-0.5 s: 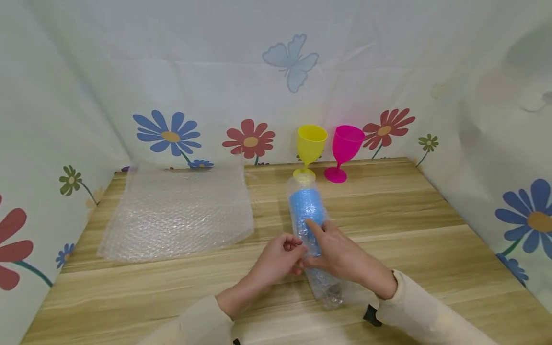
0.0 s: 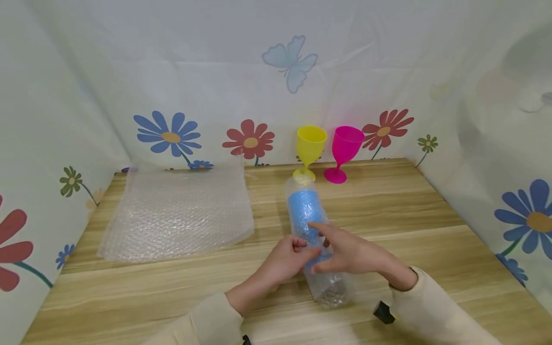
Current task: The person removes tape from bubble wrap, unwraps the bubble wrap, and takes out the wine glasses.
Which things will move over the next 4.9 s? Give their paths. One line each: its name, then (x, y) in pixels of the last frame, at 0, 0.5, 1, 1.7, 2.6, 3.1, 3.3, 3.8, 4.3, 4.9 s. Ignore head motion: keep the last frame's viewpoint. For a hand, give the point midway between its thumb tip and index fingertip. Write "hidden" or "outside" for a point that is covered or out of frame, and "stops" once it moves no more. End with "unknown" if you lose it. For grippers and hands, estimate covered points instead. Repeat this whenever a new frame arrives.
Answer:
clear bubble wrap sheet: (312, 242) (310, 243) (305, 243) stops
left hand: (307, 246) (305, 249) (297, 251) (293, 255) (295, 245) (296, 244) (297, 247) stops

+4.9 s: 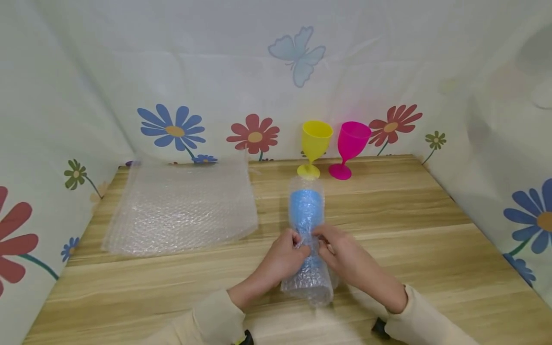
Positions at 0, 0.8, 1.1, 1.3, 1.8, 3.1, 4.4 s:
blue plastic wine glass: (307, 219) (300, 220) stops
left hand: (298, 245) (296, 249) (292, 244) (292, 238) (293, 236) (288, 240) (288, 223)
right hand: (308, 238) (305, 238) (315, 234) (319, 236) (324, 235) (345, 221) (307, 209)

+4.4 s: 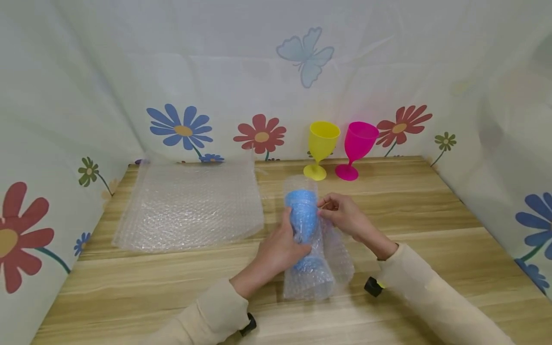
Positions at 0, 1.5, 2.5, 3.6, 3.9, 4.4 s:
left hand: (293, 223) (301, 210) (309, 212) (305, 205) stops
right hand: (313, 210) (310, 201) (310, 202) (314, 197) (318, 193) (325, 193)

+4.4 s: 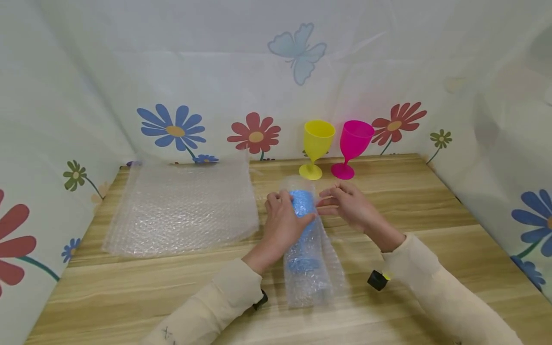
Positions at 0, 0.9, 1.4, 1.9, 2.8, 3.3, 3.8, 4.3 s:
clear bubble wrap sheet: (310, 244) (306, 245) (312, 244) (313, 244) (318, 245) (326, 244) (327, 243) (332, 242)
right hand: (320, 193) (328, 195) (349, 203) (346, 209) (327, 233) (344, 231) (346, 237) (351, 232)

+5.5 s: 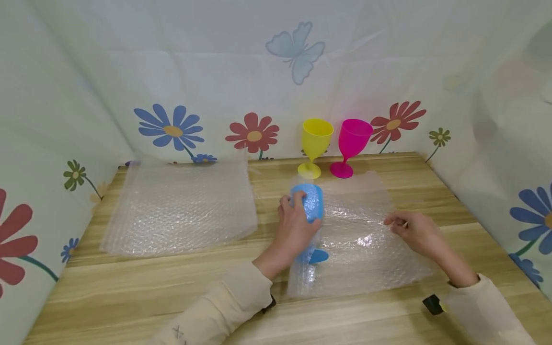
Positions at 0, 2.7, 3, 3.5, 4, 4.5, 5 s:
left hand: (306, 205) (309, 205) (306, 206) (293, 210) (281, 218) (280, 223) (282, 231)

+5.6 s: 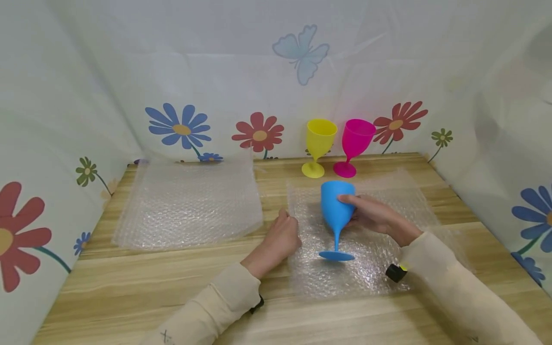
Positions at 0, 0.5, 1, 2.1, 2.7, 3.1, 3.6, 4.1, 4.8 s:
blue plastic wine glass: (337, 212) (353, 206) (365, 188) (386, 165) (393, 158) (393, 156) (392, 151) (395, 147) (399, 143)
right hand: (332, 198) (348, 190) (362, 175) (378, 154) (383, 147) (382, 144) (382, 140) unknown

